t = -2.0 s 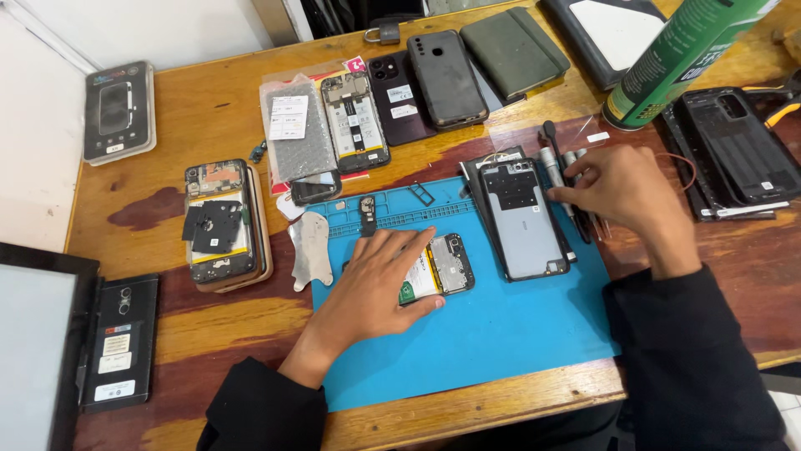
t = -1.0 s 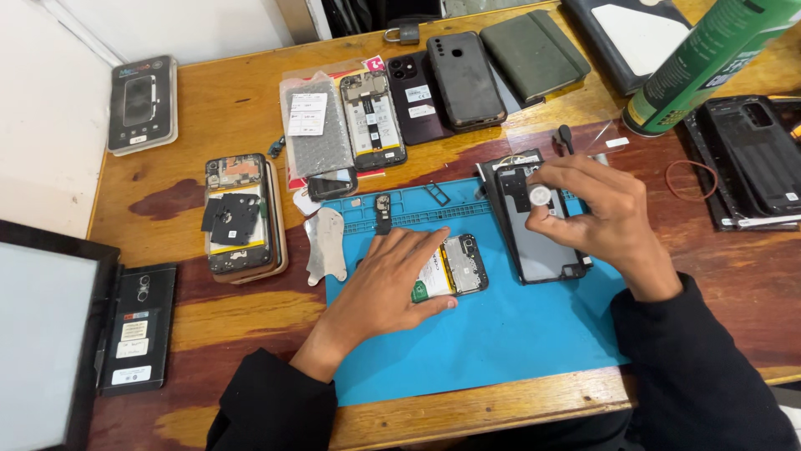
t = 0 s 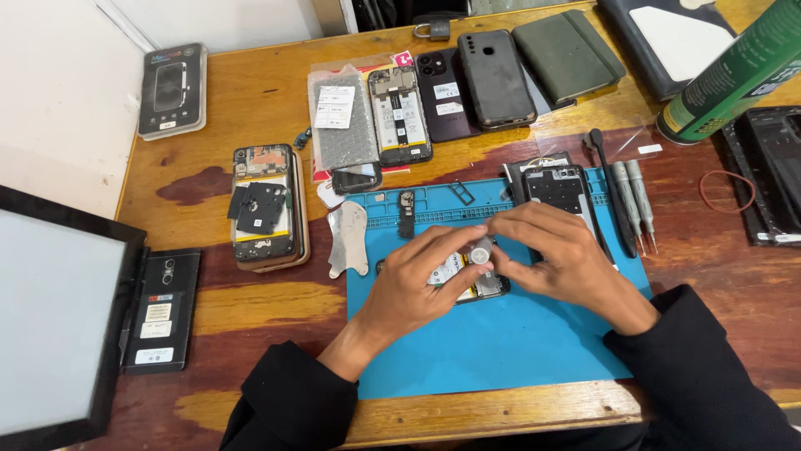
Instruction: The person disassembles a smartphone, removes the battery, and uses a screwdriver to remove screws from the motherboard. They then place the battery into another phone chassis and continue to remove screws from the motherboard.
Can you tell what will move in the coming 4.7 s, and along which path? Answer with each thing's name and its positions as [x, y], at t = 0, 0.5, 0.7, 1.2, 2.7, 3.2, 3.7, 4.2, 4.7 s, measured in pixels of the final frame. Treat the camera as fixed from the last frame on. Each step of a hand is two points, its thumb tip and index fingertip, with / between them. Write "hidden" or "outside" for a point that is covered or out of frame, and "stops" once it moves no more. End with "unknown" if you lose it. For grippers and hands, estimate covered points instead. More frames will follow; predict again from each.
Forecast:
silver precision screwdriver: [481, 253] [391, 198] [399, 201] [355, 187] [389, 194] [421, 208] [417, 210] [435, 208] [461, 212]
open smartphone with white battery: [456, 273] [444, 276] stops
left hand: [487, 273]/[485, 231] [403, 200]/[392, 164] [407, 207]/[382, 158] [366, 182]/[336, 143] [402, 196]/[378, 159] [416, 203]/[389, 161] [412, 208]/[383, 168] [449, 227]/[417, 166] [468, 230]/[468, 182]
right hand: [492, 255]/[491, 227] [486, 315]/[473, 219] [490, 309]/[471, 237] [488, 311]/[477, 264] [443, 195]/[448, 187] [478, 258]/[474, 232] [477, 252]/[477, 217] [476, 246]/[482, 217] [486, 253]/[474, 216]

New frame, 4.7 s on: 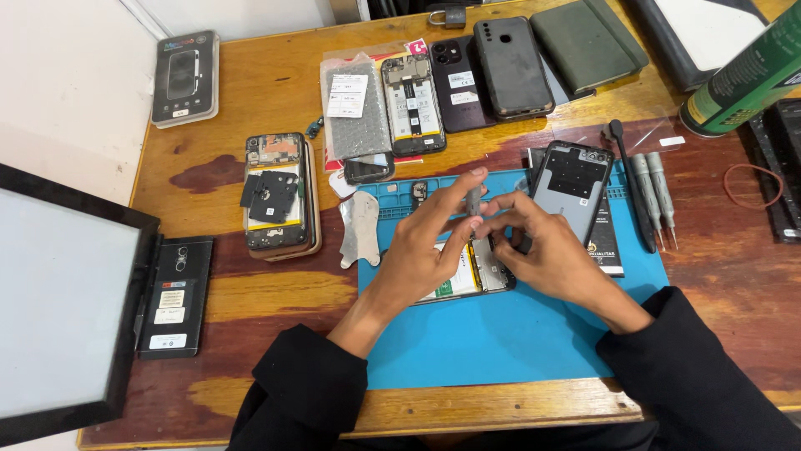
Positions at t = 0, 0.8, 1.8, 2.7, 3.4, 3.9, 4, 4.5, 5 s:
silver precision screwdriver: [474, 204] [484, 213] [485, 219] [477, 212] [377, 159] [360, 161] [359, 161] [361, 163] [413, 184]
left hand: [481, 222]/[482, 173] [482, 238]/[500, 185] [494, 246]/[501, 189] [489, 239]/[491, 180] [405, 177]/[368, 131] [376, 171]/[334, 127] [375, 171]/[331, 127] [381, 170]/[332, 129] [429, 199]/[377, 149]
right hand: [498, 247]/[487, 208] [496, 310]/[487, 214] [499, 309]/[490, 220] [506, 310]/[484, 215] [503, 309]/[485, 208] [501, 311]/[485, 216] [502, 311]/[485, 215] [501, 311]/[485, 215] [484, 245]/[489, 223]

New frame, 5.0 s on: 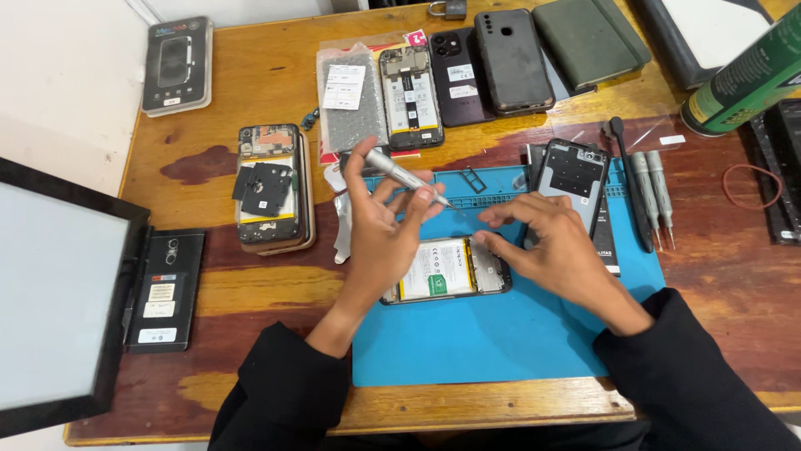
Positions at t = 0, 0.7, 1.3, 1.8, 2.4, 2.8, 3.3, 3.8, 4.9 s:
silver precision screwdriver: [409, 179] [430, 191] [471, 220] [481, 237] [488, 254] [488, 254] [490, 246] [491, 246] [485, 250]
silver and black phone back cover: [568, 194] [568, 194] [568, 194] [568, 194] [568, 194] [568, 194] [568, 194] [568, 194] [584, 183]
left hand: [426, 194]/[374, 142] [446, 206]/[397, 147] [476, 247]/[473, 180] [478, 264]/[494, 203] [482, 271]/[509, 229] [490, 277]/[513, 228] [485, 270]/[514, 226] [494, 271]/[516, 225] [493, 280]/[508, 227]
right hand: [479, 241]/[485, 220] [477, 242]/[479, 232] [501, 278]/[485, 262] [506, 287]/[492, 270] [506, 289]/[497, 275] [510, 289]/[501, 275] [510, 276]/[497, 228] [489, 270]/[490, 184] [536, 227]/[535, 210]

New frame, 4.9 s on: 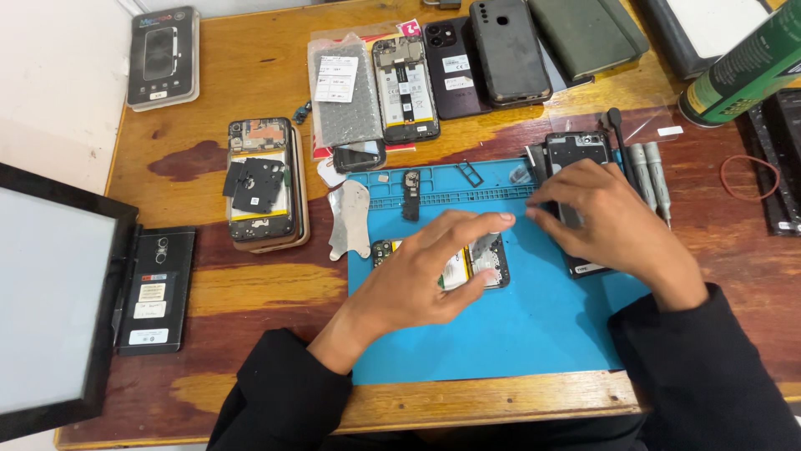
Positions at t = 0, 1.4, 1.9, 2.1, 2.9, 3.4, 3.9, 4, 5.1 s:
silver precision screwdriver: [483, 244] [484, 239] [484, 240] [477, 231] [478, 236] [463, 220] [464, 222] [474, 227] [514, 253]
left hand: [491, 275]/[506, 221] [484, 265]/[506, 209] [485, 266]/[506, 209] [482, 259]/[496, 197] [481, 265]/[497, 208] [482, 249]/[446, 178] [482, 251]/[448, 178] [487, 256]/[465, 185] [502, 271]/[538, 222]
right hand: [534, 220]/[532, 204] [531, 215]/[533, 204] [517, 271]/[504, 253] [520, 275]/[505, 258] [511, 267]/[508, 235] [508, 265]/[507, 229] [511, 262]/[510, 230] [510, 267]/[510, 232] [533, 271]/[518, 229]

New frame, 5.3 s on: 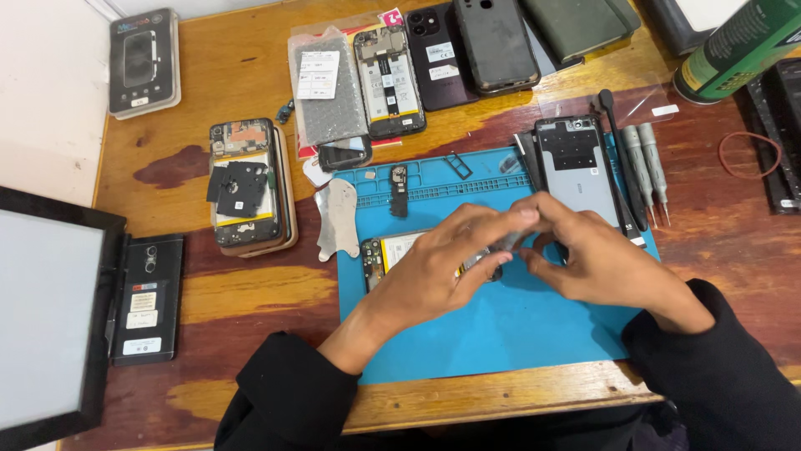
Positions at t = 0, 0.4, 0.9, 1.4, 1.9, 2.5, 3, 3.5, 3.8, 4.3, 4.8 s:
left hand: [505, 265]/[529, 210] [507, 259]/[531, 215] [528, 266]/[537, 214] [516, 250]/[534, 212] [520, 267]/[537, 225] [517, 257]/[530, 198] [508, 262]/[529, 210] [516, 261]/[540, 224] [520, 264]/[535, 205] [520, 270]/[541, 209] [512, 265]/[531, 201]
right hand: [528, 262]/[513, 224] [508, 267]/[500, 197] [504, 260]/[506, 220] [510, 258]/[497, 219] [517, 265]/[509, 229] [492, 287]/[505, 218] [493, 288]/[497, 222] [500, 282]/[502, 220] [494, 287]/[505, 219] [516, 279]/[500, 213] [499, 290]/[494, 215]

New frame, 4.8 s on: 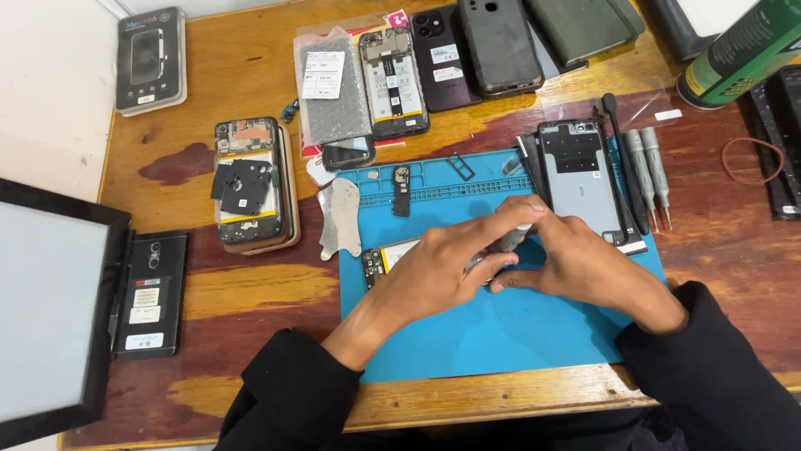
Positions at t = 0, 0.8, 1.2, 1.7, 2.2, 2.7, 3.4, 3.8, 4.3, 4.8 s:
silver precision screwdriver: [512, 237] [450, 205] [415, 182] [371, 161] [355, 158] [363, 161] [445, 209] [442, 209] [472, 223] [499, 253]
left hand: [513, 267]/[532, 203] [470, 226]/[430, 149] [439, 200]/[383, 128] [373, 176]/[392, 162] [368, 162]/[362, 138] [375, 163]/[371, 141] [462, 227]/[419, 158] [459, 228]/[419, 170] [484, 248]/[465, 184] [500, 283]/[510, 223]
right hand: [499, 291]/[495, 217] [513, 282]/[502, 262] [509, 288]/[512, 268] [491, 305]/[478, 229] [463, 169]/[464, 157] [446, 153]/[457, 145] [501, 257]/[499, 235] [495, 256]/[496, 222] [502, 267]/[503, 225] [528, 290]/[498, 238]

